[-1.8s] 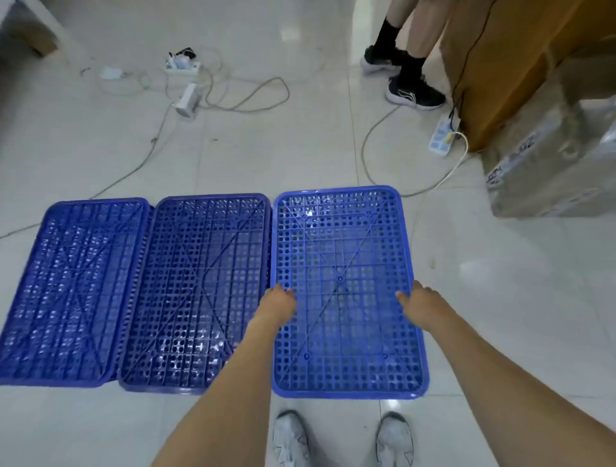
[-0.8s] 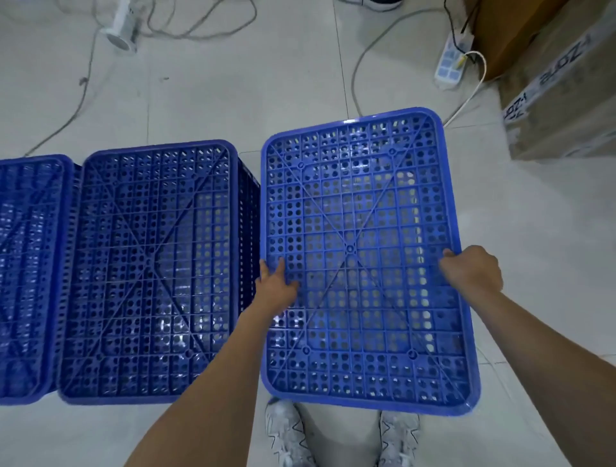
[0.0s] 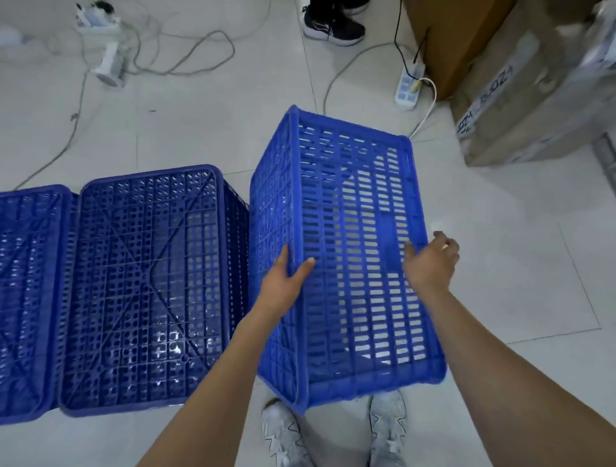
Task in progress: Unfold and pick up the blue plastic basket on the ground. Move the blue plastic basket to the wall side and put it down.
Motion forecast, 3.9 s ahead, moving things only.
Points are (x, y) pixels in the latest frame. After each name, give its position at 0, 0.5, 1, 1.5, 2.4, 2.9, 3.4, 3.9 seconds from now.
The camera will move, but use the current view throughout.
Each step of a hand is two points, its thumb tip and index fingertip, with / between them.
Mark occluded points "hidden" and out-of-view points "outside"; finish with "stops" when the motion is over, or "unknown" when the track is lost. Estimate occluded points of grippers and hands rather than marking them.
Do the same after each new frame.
bright blue plastic basket: (342, 258) (346, 256) (351, 256) (387, 263) (345, 264) (344, 262) (356, 274) (321, 426)
left hand: (313, 257)/(285, 241) (276, 264)/(265, 254) (299, 271)/(266, 250) (333, 257)/(331, 254) (278, 260)/(258, 247) (271, 258)/(265, 251) (261, 263)/(254, 253) outside
right hand: (408, 243)/(434, 237) (407, 250)/(417, 274) (401, 254)/(406, 266) (339, 283)/(351, 287) (414, 240)/(435, 226) (409, 247)/(412, 242) (444, 246)/(448, 239) outside/(614, 213)

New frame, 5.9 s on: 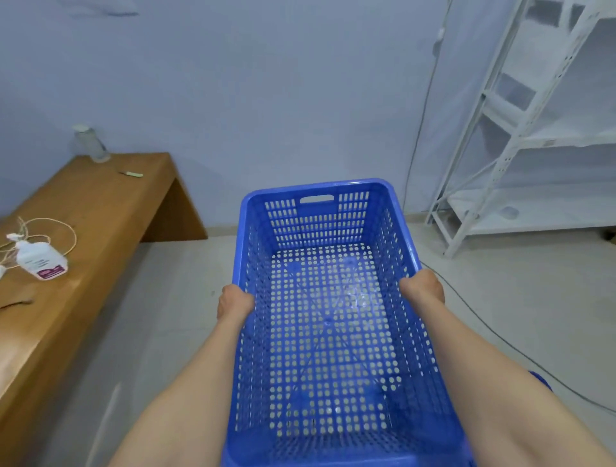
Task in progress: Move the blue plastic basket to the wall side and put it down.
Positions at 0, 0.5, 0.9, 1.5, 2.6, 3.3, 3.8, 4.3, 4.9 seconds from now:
bright blue plastic basket: (332, 323) (319, 242) (327, 211) (320, 196) (309, 229) (309, 231) (310, 229) (311, 221) (310, 215)
left hand: (248, 297)/(236, 298) (256, 224)/(247, 228) (273, 202)/(265, 207) (286, 210)/(282, 219) (309, 251)/(308, 254) (311, 248)/(309, 251) (313, 245)/(311, 248) (311, 235)/(311, 243) (319, 153)/(313, 154)
right hand: (407, 282)/(412, 285) (375, 210)/(380, 211) (369, 176)/(375, 178) (339, 156)/(342, 154) (314, 200)/(310, 198) (349, 221)/(356, 213) (354, 224)/(354, 223) (349, 221)/(352, 218) (347, 149)/(351, 145)

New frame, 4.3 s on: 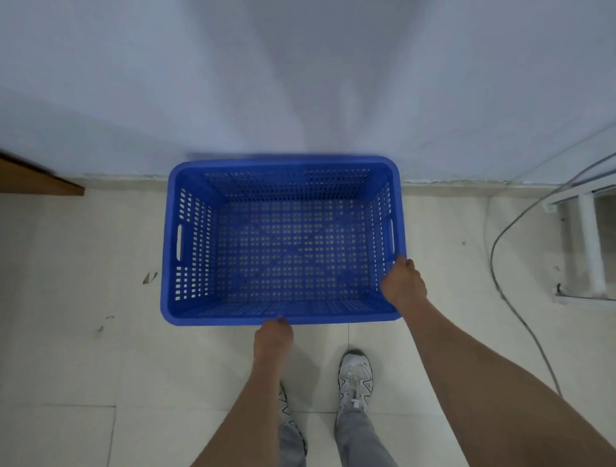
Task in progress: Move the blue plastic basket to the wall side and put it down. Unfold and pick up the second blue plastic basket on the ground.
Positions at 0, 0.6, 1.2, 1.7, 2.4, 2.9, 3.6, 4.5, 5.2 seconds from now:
bright blue plastic basket: (286, 243) (345, 267) stops
left hand: (277, 315)/(277, 329) (248, 426)/(205, 247) unknown

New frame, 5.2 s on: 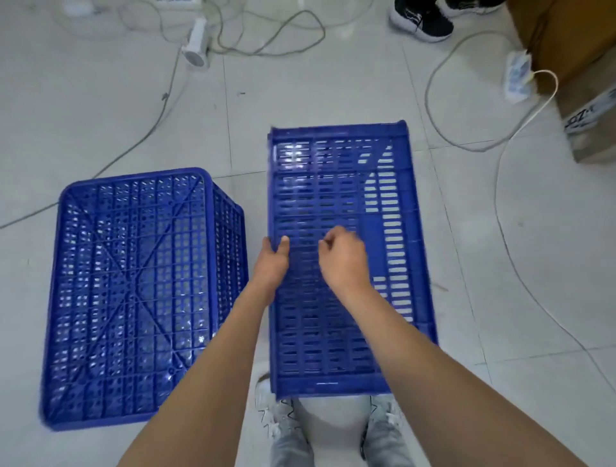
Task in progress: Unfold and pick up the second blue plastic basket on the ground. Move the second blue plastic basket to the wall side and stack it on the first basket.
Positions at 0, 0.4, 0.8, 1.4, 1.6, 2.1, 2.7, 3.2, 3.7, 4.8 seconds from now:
dark blue plastic basket: (346, 260) (334, 261) (355, 254) (392, 259) (375, 267) (359, 275) (356, 275) (358, 265) (238, 391) hidden
left hand: (285, 236)/(269, 235) (276, 262)/(250, 233) (299, 255)/(272, 227) (302, 251)/(303, 249) (296, 257)/(294, 260) (294, 267)/(278, 256) (285, 271)/(280, 264) (254, 254)/(245, 249) unknown
right hand: (323, 240)/(327, 241) (383, 245)/(389, 256) (413, 230)/(419, 254) (314, 265)/(324, 266) (295, 286)/(305, 288) (430, 245)/(450, 238) (434, 254)/(436, 246) (476, 228)/(472, 220) outside unknown

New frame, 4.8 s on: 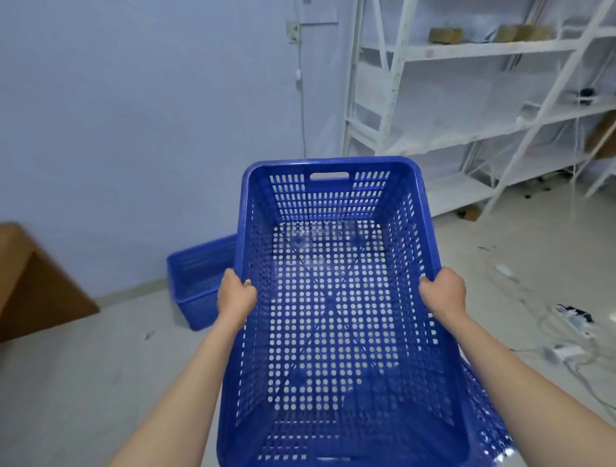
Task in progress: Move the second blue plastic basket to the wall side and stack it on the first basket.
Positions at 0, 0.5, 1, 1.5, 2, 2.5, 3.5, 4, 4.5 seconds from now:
dark blue plastic basket: (337, 308) (280, 265) (245, 255) (225, 262) (229, 263) (227, 271) (212, 273) (215, 273) (227, 270)
left hand: (246, 281)/(244, 280) (202, 237)/(196, 234) (178, 235)/(175, 232) (198, 245)/(195, 251) (212, 244)/(211, 248) (211, 249)/(209, 253) (209, 247)/(208, 248) (179, 241)/(184, 244) (146, 241)/(143, 246)
right hand: (424, 278)/(430, 284) (326, 199)/(329, 201) (253, 172)/(258, 173) (214, 172)/(216, 172) (205, 185)/(201, 183) (202, 199)/(196, 197) (254, 218)/(259, 220) stops

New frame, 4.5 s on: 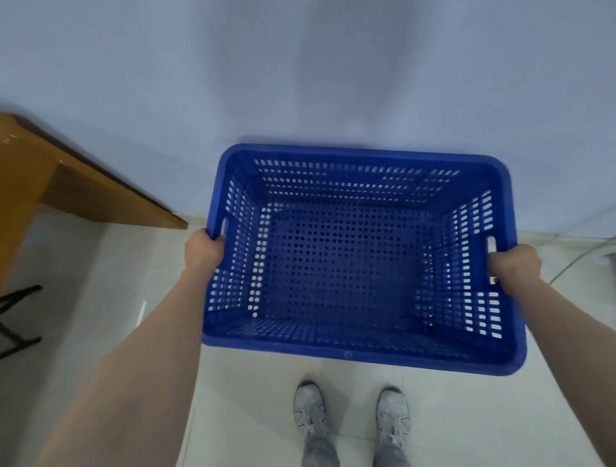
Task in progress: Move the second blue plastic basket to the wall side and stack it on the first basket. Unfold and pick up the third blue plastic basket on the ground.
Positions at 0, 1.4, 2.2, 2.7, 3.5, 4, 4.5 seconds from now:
dark blue plastic basket: (358, 260) (357, 254) (364, 235) (364, 235) (364, 235) hidden hidden
left hand: (220, 237)/(214, 239) (239, 234)/(231, 236) (293, 239)/(270, 214) outside unknown
right hand: (494, 260)/(498, 262) (513, 243)/(523, 250) (531, 243)/(555, 207) unknown

